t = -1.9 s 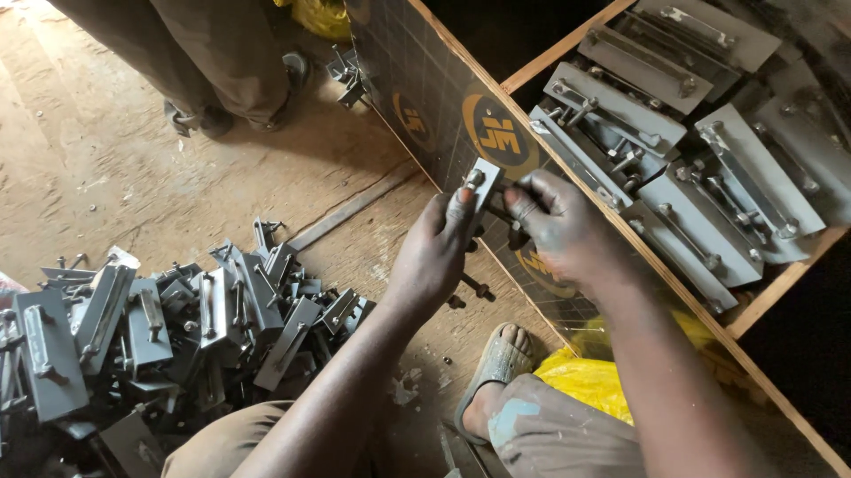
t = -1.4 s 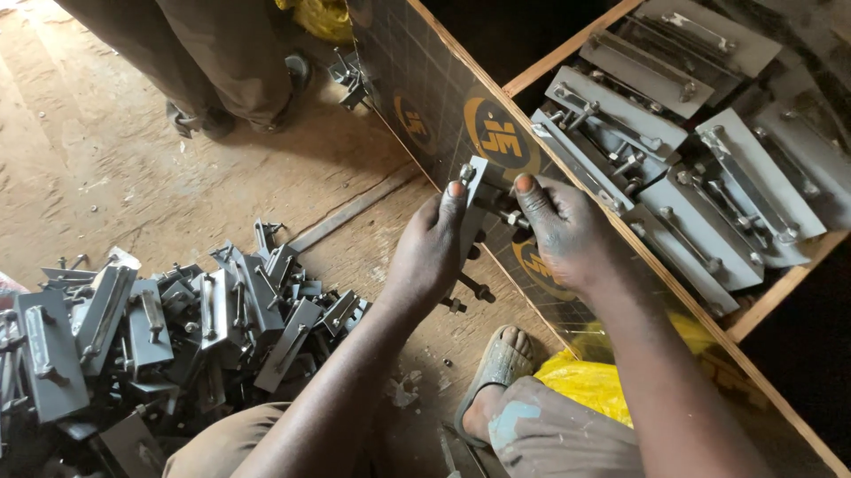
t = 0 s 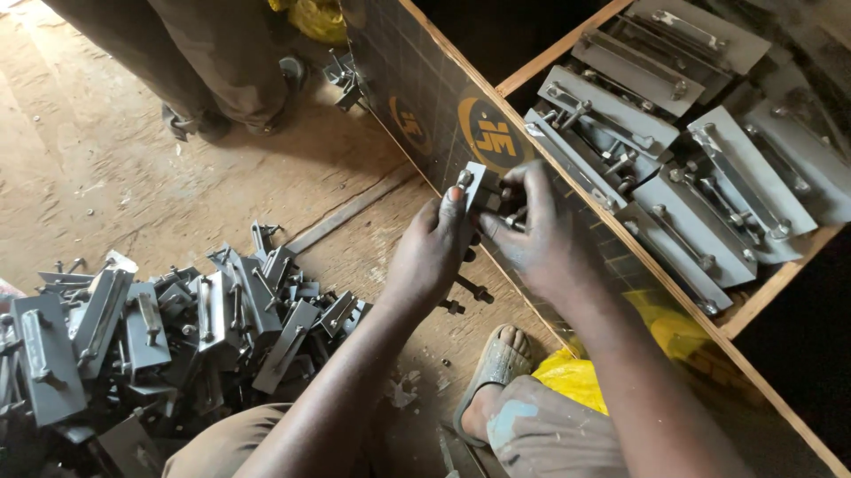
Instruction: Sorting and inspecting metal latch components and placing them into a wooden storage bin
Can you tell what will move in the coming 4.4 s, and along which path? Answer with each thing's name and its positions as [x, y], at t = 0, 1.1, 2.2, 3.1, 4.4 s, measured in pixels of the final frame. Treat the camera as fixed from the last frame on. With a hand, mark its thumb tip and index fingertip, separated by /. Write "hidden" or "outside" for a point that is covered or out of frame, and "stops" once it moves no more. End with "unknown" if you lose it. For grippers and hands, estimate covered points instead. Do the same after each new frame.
right hand: [483, 220]/[503, 190] [486, 225]/[499, 198] [494, 219]/[502, 214] [482, 229]/[497, 211] [496, 192]/[494, 183]

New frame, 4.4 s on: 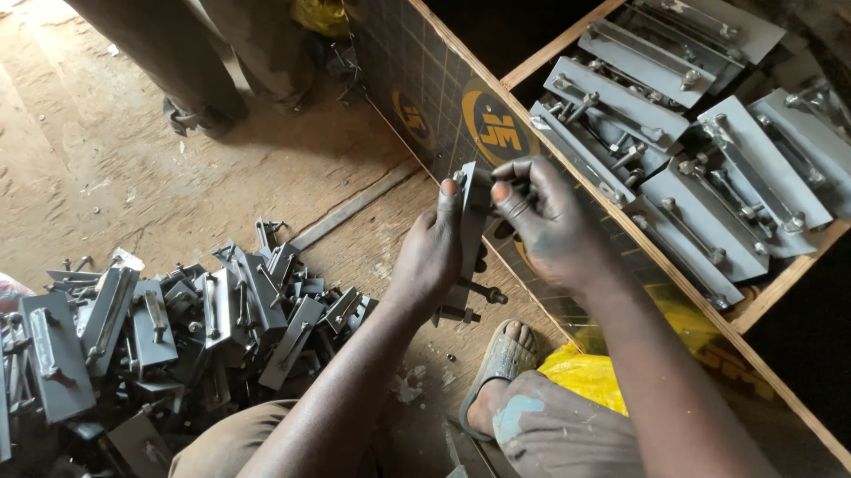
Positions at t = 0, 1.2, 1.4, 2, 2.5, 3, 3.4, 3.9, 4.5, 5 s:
gray metal latch bracket with bolts: [465, 239] [464, 243] [465, 242] [464, 246] [460, 237] [379, 204] [387, 212] [405, 221] [410, 222] [413, 222]
left hand: [450, 181]/[479, 233] [463, 180]/[481, 229] [458, 180]/[481, 230] [443, 180]/[476, 231] [427, 168]/[466, 217] [327, 165]/[389, 170] [333, 175]/[394, 182] [348, 181]/[406, 194] [358, 177]/[414, 201] [364, 180]/[415, 202]
right hand: [500, 188]/[498, 179] [497, 194]/[503, 186] [496, 192]/[500, 187] [479, 213]/[489, 177] [481, 198]/[488, 174] [422, 247]/[418, 217] [415, 245]/[428, 235] [446, 232]/[441, 198] [442, 242]/[452, 235] [439, 248]/[437, 207]

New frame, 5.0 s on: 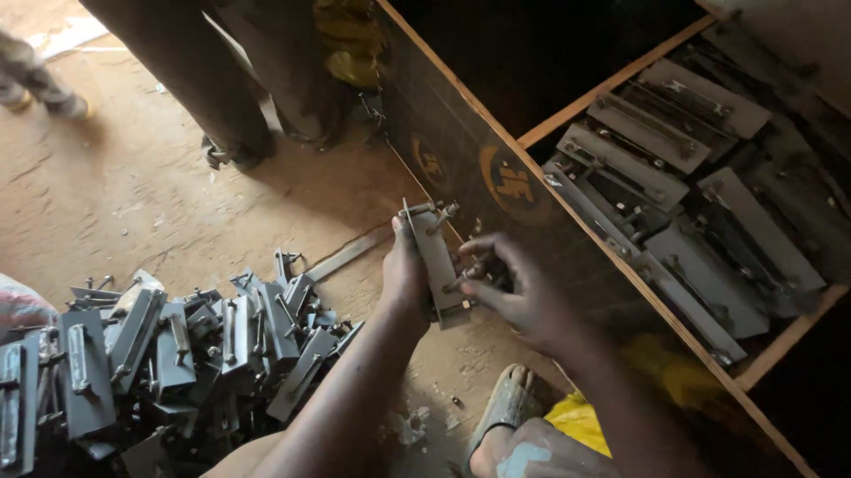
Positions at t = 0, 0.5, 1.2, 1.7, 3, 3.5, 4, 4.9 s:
gray metal latch bracket with bolts: [436, 263] [437, 264] [440, 263] [440, 261] [441, 265] [443, 265] [442, 268] [462, 282]
left hand: [392, 221]/[438, 244] [402, 216]/[430, 242] [405, 216]/[436, 242] [400, 214]/[440, 240] [406, 214]/[444, 240] [409, 213]/[445, 240] [412, 218]/[445, 244] [451, 221]/[480, 265]
right hand: [461, 289]/[461, 251] [464, 285]/[470, 281] [463, 272]/[488, 296] [464, 291]/[471, 255] [462, 290]/[474, 273] [467, 301]/[465, 262] [485, 247]/[500, 212] [489, 259]/[505, 214]

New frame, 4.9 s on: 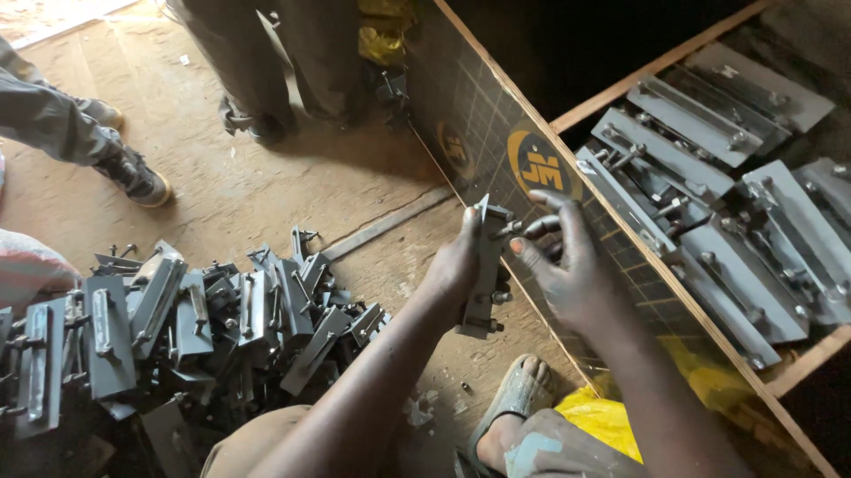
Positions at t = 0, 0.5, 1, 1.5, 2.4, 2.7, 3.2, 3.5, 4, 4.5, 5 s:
gray metal latch bracket with bolts: [483, 268] [487, 274] [482, 269] [484, 266] [488, 267] [494, 273] [491, 275] [489, 272] [483, 264] [260, 405] outside
left hand: [475, 205]/[502, 253] [499, 214]/[509, 262] [486, 216]/[496, 254] [499, 215]/[501, 252] [477, 206]/[485, 247] [481, 217]/[515, 261] [497, 214]/[500, 256] [506, 210]/[509, 254] [489, 208]/[498, 247] [179, 346]/[282, 335] outside
right hand: [515, 246]/[534, 200] [522, 251]/[524, 243] [523, 256]/[529, 247] [521, 254]/[535, 248] [524, 245]/[530, 232] [535, 231]/[535, 227] [513, 243]/[525, 235] [505, 241]/[507, 229] [490, 243]/[497, 229] [276, 399]/[272, 367] outside

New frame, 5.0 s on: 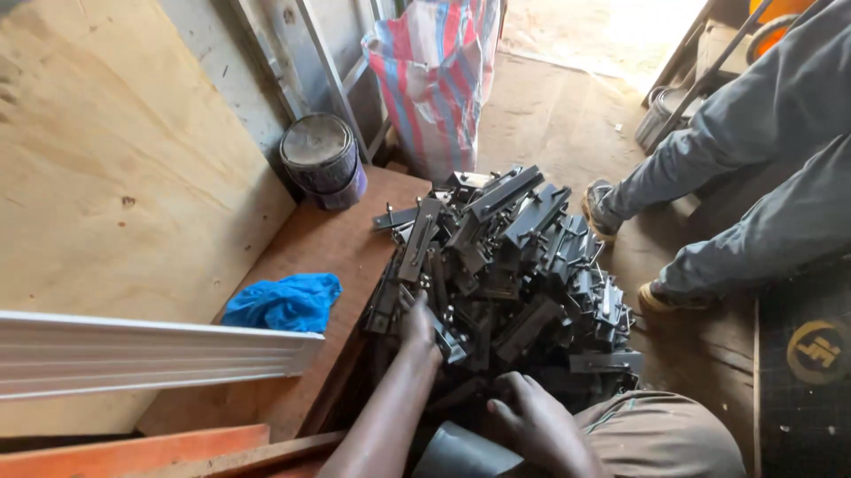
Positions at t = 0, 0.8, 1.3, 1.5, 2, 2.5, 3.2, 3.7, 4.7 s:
gray metal latch bracket with bolts: [420, 240] [414, 234] [387, 231] [366, 222] [689, 309] outside outside outside outside
left hand: [425, 292]/[429, 295] [425, 226]/[399, 230] [404, 225]/[398, 229] [386, 211]/[362, 219] [705, 255]/[725, 303] outside outside outside outside
right hand: [492, 406]/[501, 396] [490, 403]/[495, 394] [488, 401]/[500, 397] [489, 398]/[498, 389] [775, 432]/[768, 431] outside outside outside outside

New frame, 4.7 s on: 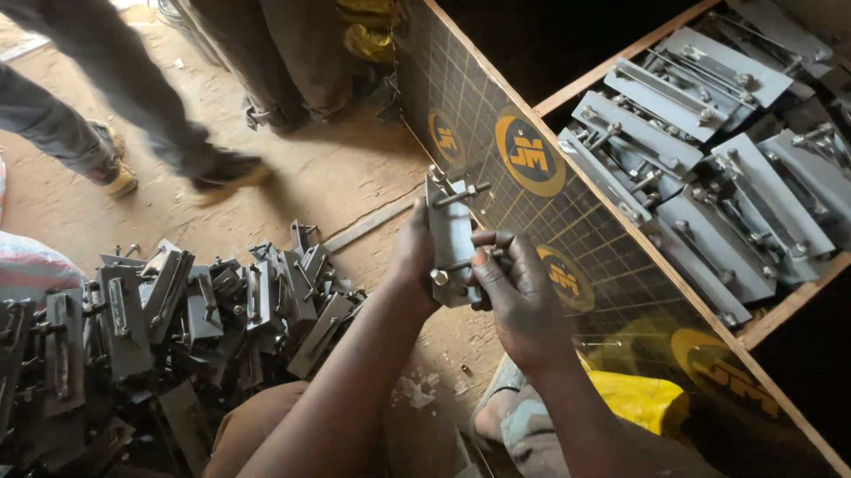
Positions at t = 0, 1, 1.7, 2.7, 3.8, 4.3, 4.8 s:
gray metal latch bracket with bolts: [452, 242] [460, 240] [496, 248] [427, 231] [464, 242] [493, 264] [491, 264]
left hand: [422, 202]/[471, 219] [417, 191]/[469, 225] [502, 199]/[511, 238] [389, 189]/[431, 209] [451, 189]/[477, 224] [494, 211]/[510, 259] [490, 212]/[504, 256]
right hand: [480, 254]/[475, 242] [510, 221]/[509, 235] [533, 216]/[555, 229] [458, 273]/[458, 259] [499, 258]/[509, 225] [517, 240]/[541, 211] [521, 241]/[530, 231]

